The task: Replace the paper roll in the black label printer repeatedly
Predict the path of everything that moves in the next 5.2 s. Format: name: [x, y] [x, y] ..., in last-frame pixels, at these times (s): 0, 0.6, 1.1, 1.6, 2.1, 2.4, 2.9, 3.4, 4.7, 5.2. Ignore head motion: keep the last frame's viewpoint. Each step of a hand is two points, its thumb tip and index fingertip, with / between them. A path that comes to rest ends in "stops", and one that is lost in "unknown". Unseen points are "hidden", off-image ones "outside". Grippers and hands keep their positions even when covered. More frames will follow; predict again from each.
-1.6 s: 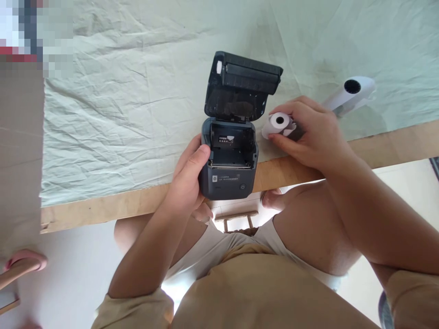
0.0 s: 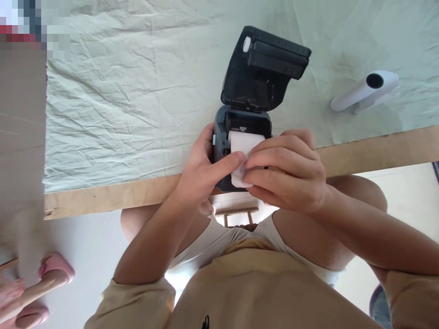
white paper roll with narrow core: [246, 146] [246, 148] [249, 173] [247, 172] [244, 172] [249, 159] [248, 142] [366, 82] [300, 116] [300, 116]
thin paper roll with wide black core: [359, 92] [359, 92] [359, 92] [359, 92] [359, 92] [359, 92] [359, 92] hidden hidden [269, 126]
left hand: [248, 148]/[234, 135] [254, 164]/[231, 137] [247, 132]/[236, 131] [240, 127]/[236, 132] [231, 124]/[223, 142] [228, 122]/[223, 140] [223, 118]/[231, 134] [220, 119]/[231, 139] [222, 113]/[229, 136] [234, 124]/[239, 132]
right hand: [244, 169]/[250, 182] [320, 137]/[328, 64] [255, 152]/[252, 114] [255, 152]/[251, 113] [253, 161]/[266, 110] [267, 138]/[271, 126] [256, 135]/[251, 135] [341, 74]/[343, 71] unknown

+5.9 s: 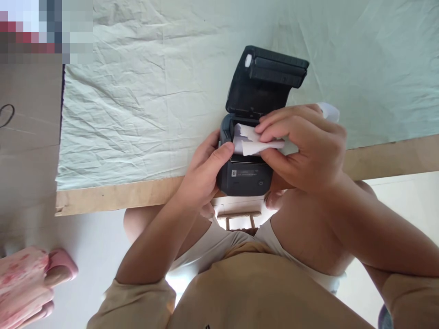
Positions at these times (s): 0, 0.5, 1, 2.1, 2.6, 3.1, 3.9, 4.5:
white paper roll with narrow core: [327, 111] [327, 111] [327, 111] [327, 111] [327, 111] [327, 111] [327, 111] [302, 121]
thin paper roll with wide black core: [252, 138] [250, 149] [253, 174] [251, 174] [250, 140] [290, 124] [357, 97] [357, 97]
left hand: [240, 130]/[241, 138] [255, 158]/[235, 129] [261, 163]/[235, 130] [225, 118]/[224, 151] [228, 117]/[231, 141] [230, 121]/[234, 140] [228, 117]/[237, 138] [224, 117]/[235, 138]
right hand: [268, 137]/[262, 150] [271, 166]/[272, 159] [281, 158]/[287, 136] [258, 160]/[289, 155] [262, 134]/[261, 138] unknown

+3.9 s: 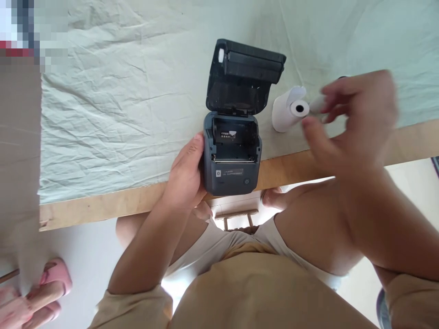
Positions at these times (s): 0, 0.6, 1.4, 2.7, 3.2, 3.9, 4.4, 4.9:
black label printer: [233, 143] [232, 144] [232, 142] [229, 142] [231, 144] [231, 150] stops
white paper roll with narrow core: [290, 111] [283, 120] [286, 121] [232, 151] [234, 151] [239, 172] [234, 170] [234, 172]
left hand: [209, 120]/[221, 140] [206, 120]/[219, 140] [207, 120]/[219, 142] [225, 135]/[222, 146] [238, 158]/[217, 129] [234, 140]/[224, 135] [206, 123]/[217, 135] [206, 122]/[215, 140]
right hand: [300, 118]/[314, 91] [276, 136]/[273, 110] [277, 134]/[269, 105] [235, 169]/[244, 179] [267, 129]/[280, 69] [242, 152]/[234, 112] [242, 158]/[238, 112] [242, 161]/[241, 122]

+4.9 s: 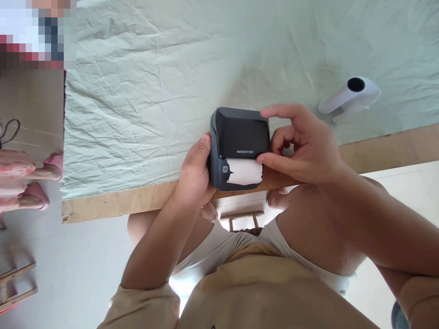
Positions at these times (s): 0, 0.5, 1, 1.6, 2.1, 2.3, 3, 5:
white paper roll with narrow core: [244, 171] [246, 145] [336, 91] [297, 118] [292, 119] stops
thin paper roll with wide black core: [343, 96] [343, 96] [343, 96] [343, 96] [343, 96] [338, 94] [264, 143] [246, 178]
left hand: [217, 123]/[225, 140] [219, 121]/[226, 146] [219, 124]/[229, 144] [215, 123]/[223, 147] [220, 122]/[227, 146] [220, 125]/[223, 144] [233, 132]/[235, 143] [219, 130]/[230, 137]
right hand: [251, 160]/[251, 122] [250, 129]/[255, 136] [314, 83]/[320, 86] [272, 130]/[284, 117] [329, 91]/[359, 53] [318, 110]/[334, 74] [260, 155]/[252, 131] [256, 157]/[286, 163]

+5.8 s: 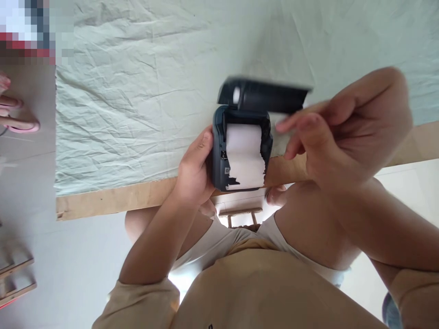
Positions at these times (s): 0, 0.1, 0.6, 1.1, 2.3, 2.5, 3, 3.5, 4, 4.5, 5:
white paper roll with narrow core: [294, 115] [294, 115] [294, 115] [294, 115] [294, 116] [290, 125] [287, 127] [288, 123] [260, 134] [254, 129] [250, 135]
thin paper roll with wide black core: [244, 142] [245, 140] [311, 114] [374, 90] [333, 91] stops
right hand: [288, 115]/[322, 135] [270, 118]/[291, 133] unknown

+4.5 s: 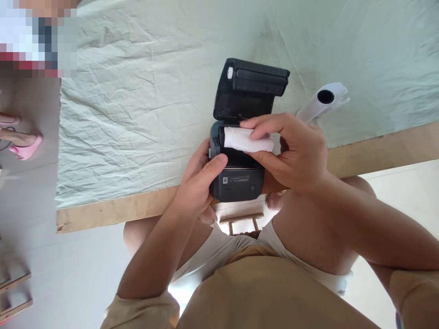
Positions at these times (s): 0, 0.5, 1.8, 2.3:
black label printer: [237, 150] [238, 152] [238, 160] [237, 161]
white paper roll with narrow core: [247, 140] [244, 145] [246, 185] [243, 185]
left hand: [236, 145]/[230, 147] [235, 146]/[230, 147] [243, 169]/[221, 136] [237, 151]/[229, 143]
right hand: [249, 144]/[248, 144] [254, 147]/[253, 150] [249, 164]/[240, 127] [245, 165]/[240, 127]

